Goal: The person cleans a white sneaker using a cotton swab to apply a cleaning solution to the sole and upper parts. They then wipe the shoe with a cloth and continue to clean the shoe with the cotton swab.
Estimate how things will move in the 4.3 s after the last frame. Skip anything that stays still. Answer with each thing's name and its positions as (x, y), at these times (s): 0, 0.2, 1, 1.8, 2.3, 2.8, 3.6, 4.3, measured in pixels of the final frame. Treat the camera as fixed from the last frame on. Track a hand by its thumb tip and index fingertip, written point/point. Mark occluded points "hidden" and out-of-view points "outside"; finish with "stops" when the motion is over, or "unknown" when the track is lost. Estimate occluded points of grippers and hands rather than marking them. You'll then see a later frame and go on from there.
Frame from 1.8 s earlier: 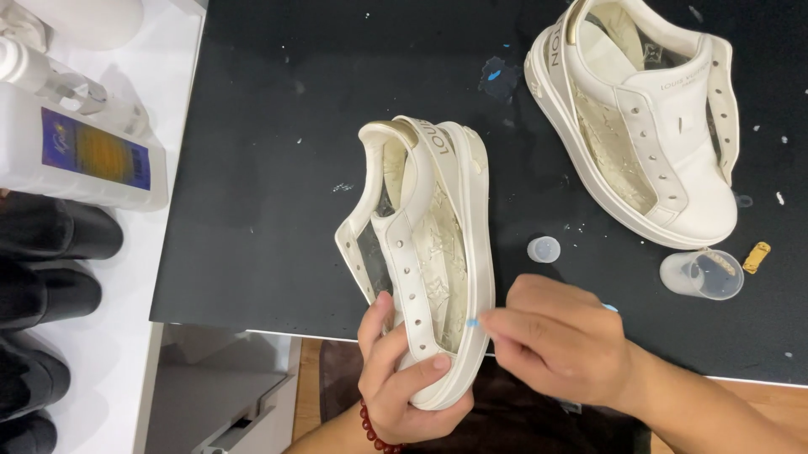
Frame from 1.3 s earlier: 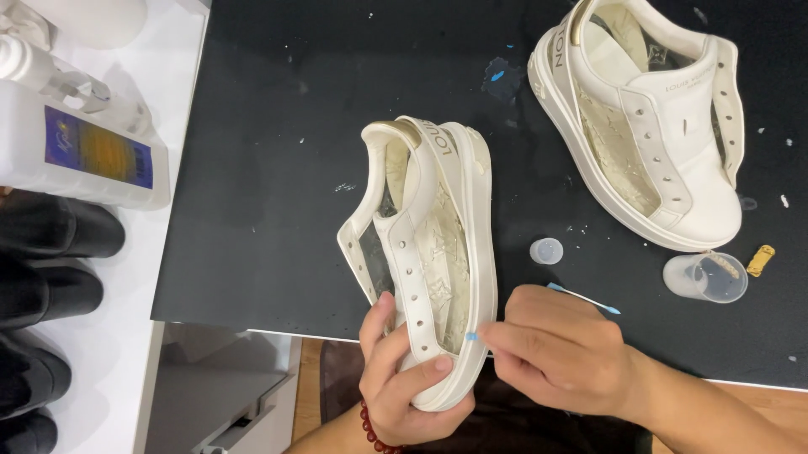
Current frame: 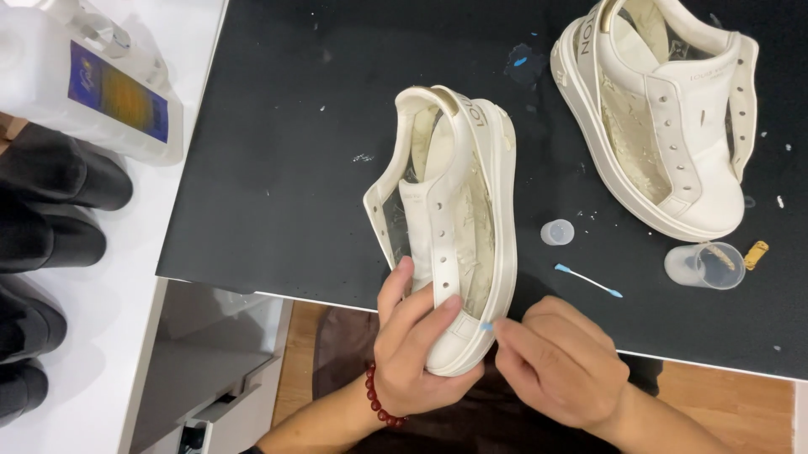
white sneaker with clear side panels: (448, 227) (450, 229) (466, 236) (491, 242) (492, 233) stops
blue-tipped cotton swab: (491, 328) (488, 362) (559, 367) (559, 363) (554, 361) (554, 370) (557, 364) (558, 374)
left hand: (476, 344)/(452, 299) (494, 347)/(472, 305) (500, 345)/(510, 313) (522, 347)/(529, 325) (522, 341)/(528, 316) stops
right hand: (502, 326)/(503, 315) (497, 354)/(502, 351) (537, 345)/(544, 344) (541, 352)/(543, 349) (538, 350)/(540, 348) (533, 358)/(535, 357) (536, 357)/(535, 351) (536, 365)/(538, 358)

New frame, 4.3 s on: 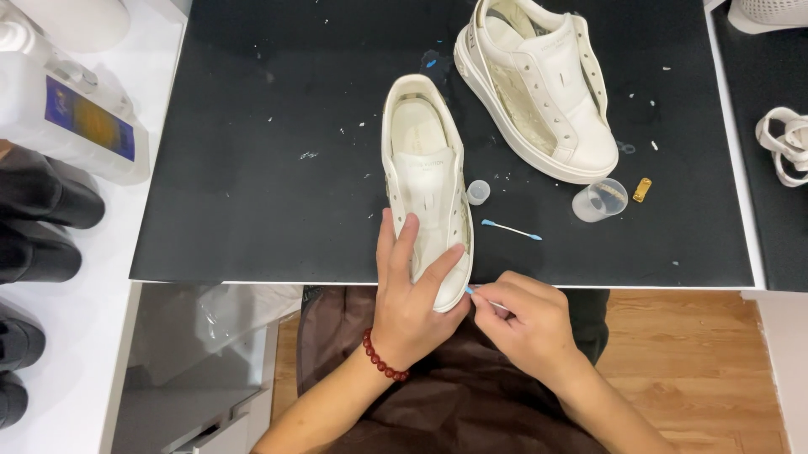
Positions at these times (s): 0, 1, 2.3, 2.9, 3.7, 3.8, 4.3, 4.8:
blue-tipped cotton swab: (495, 303) (469, 307) (453, 316) (459, 313) (431, 315) (440, 316) (458, 311) (496, 318)
left hand: (465, 285)/(460, 249) (459, 289)/(459, 255) (457, 286)/(459, 259) (456, 288)/(458, 260) (451, 289)/(453, 257) (451, 285)/(451, 256) (455, 290)/(448, 254) (448, 285)/(430, 246)
right hand: (477, 299)/(476, 291) (473, 309)/(474, 307) (459, 317)/(463, 317) (465, 315)/(468, 313) (433, 320)/(433, 316) (442, 319)/(442, 317) (460, 310)/(464, 310) (471, 308)/(478, 298)

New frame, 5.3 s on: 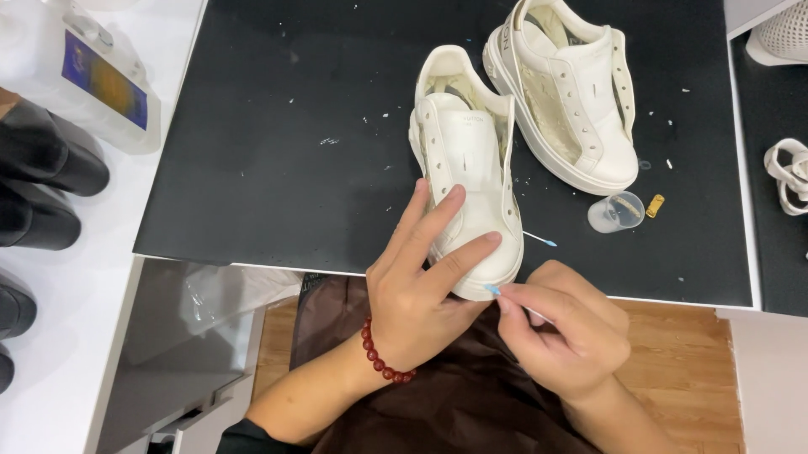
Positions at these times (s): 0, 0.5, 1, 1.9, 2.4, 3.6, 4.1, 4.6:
white sneaker with clear side panels: (466, 170) (470, 171) (471, 177) (462, 185) (463, 190) (467, 200) (469, 213) (474, 211)
blue-tipped cotton swab: (525, 309) (522, 309) (532, 317) (522, 308) (518, 314) (587, 236) (587, 245) (587, 245)
left hand: (498, 277)/(495, 234) (502, 275)/(502, 233) (497, 280)/(478, 244) (481, 290)/(464, 285) (478, 293)/(464, 289) (474, 328)/(453, 288) (470, 182)/(467, 167) (478, 186)/(472, 174)
right hand: (503, 290)/(510, 280) (503, 288)/(511, 281) (516, 295)/(521, 288) (503, 293)/(511, 286) (501, 299)/(509, 294) (589, 241)/(591, 226) unknown

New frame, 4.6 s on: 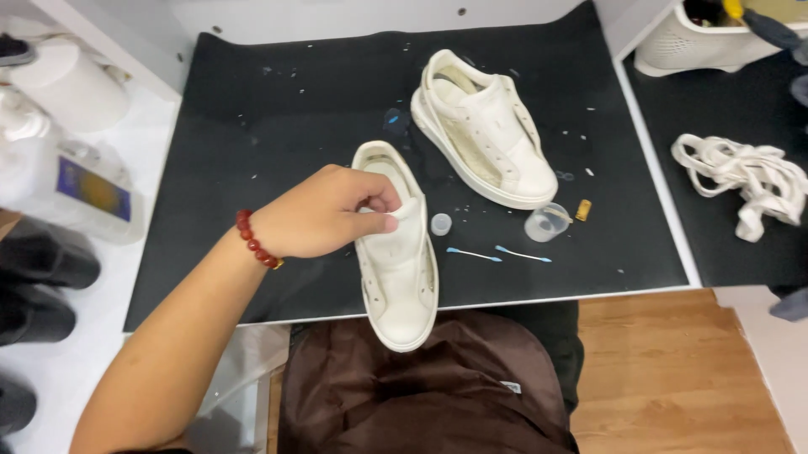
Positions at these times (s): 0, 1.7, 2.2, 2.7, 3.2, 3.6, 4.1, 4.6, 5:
white sneaker with clear side panels: (395, 245) (401, 260) (380, 249) (376, 252) (392, 254) stops
grey-blue cloth: hidden (543, 400) (406, 288) (395, 274) (425, 284) (433, 291) (467, 360) (492, 359) (458, 360)
left hand: (392, 224)/(390, 214) (417, 220)/(398, 226) (412, 169)/(380, 213) (389, 155)/(425, 186) (411, 232)/(404, 251) (399, 239)/(420, 249) (393, 227)/(412, 229) (405, 236)/(390, 234) (394, 221)/(374, 231)
right hand: (768, 193)/(776, 191) (497, 448)/(504, 429) (370, 323)/(375, 276) (340, 321)/(344, 248) (379, 355)/(400, 298) (387, 367)/(408, 310) (504, 370)/(502, 357) (515, 365)/(530, 357) (454, 388)/(455, 377)

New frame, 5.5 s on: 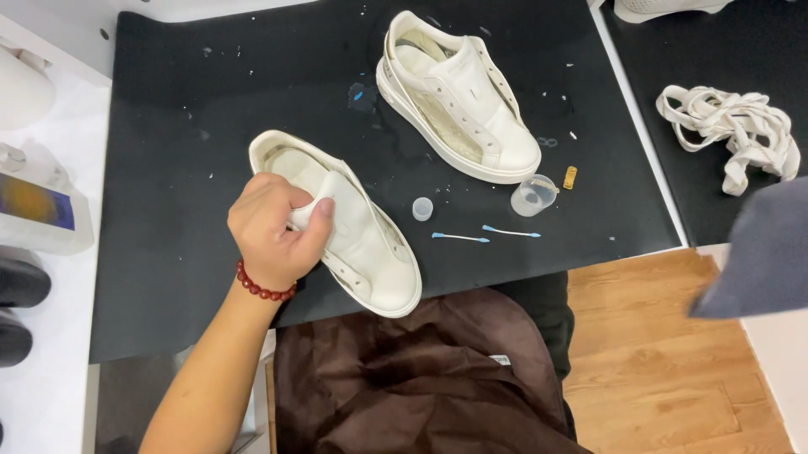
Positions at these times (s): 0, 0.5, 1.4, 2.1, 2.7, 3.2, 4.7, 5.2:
white sneaker with clear side panels: (341, 224) (349, 227) (349, 227) (349, 227) (349, 227) (349, 227) (352, 220) (349, 242)
blue-tipped cotton swab: (461, 237) (461, 237) (455, 230) (452, 204) (433, 195) (436, 191) (500, 232) (489, 264)
left hand: (329, 201)/(306, 209) (334, 288)/(299, 260) (376, 307)/(314, 243) (358, 301)/(285, 234) (357, 296)/(294, 234) (357, 297)/(295, 237) (387, 269)/(429, 239) (359, 282)/(374, 279)

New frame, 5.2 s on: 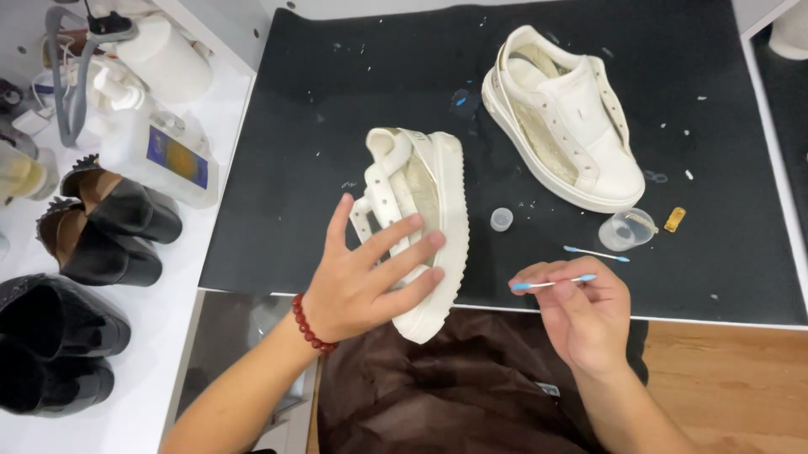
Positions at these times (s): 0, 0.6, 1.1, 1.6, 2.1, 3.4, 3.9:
white sneaker with clear side panels: (415, 233) (398, 278) (404, 286) (384, 287) (368, 263) (414, 257) (419, 270)
blue-tipped cotton swab: (554, 282) (485, 299) (474, 323) (453, 326) (471, 346) (677, 231) (515, 330)
small translucent plastic cap: (501, 219) (501, 219) (501, 219) (501, 219) (501, 219) (648, 252) (631, 251)
left hand: (420, 273)/(436, 273) (405, 326)/(396, 335) (414, 371)/(391, 354) (416, 402)/(353, 301) (363, 401)/(314, 293) (423, 361)/(365, 264) (425, 373)/(369, 277)
right hand: (562, 283)/(551, 279) (492, 302)/(483, 297) (481, 327)/(472, 314) (461, 331)/(454, 322) (484, 347)/(474, 340) (637, 261)/(662, 220) (526, 321)/(526, 306)

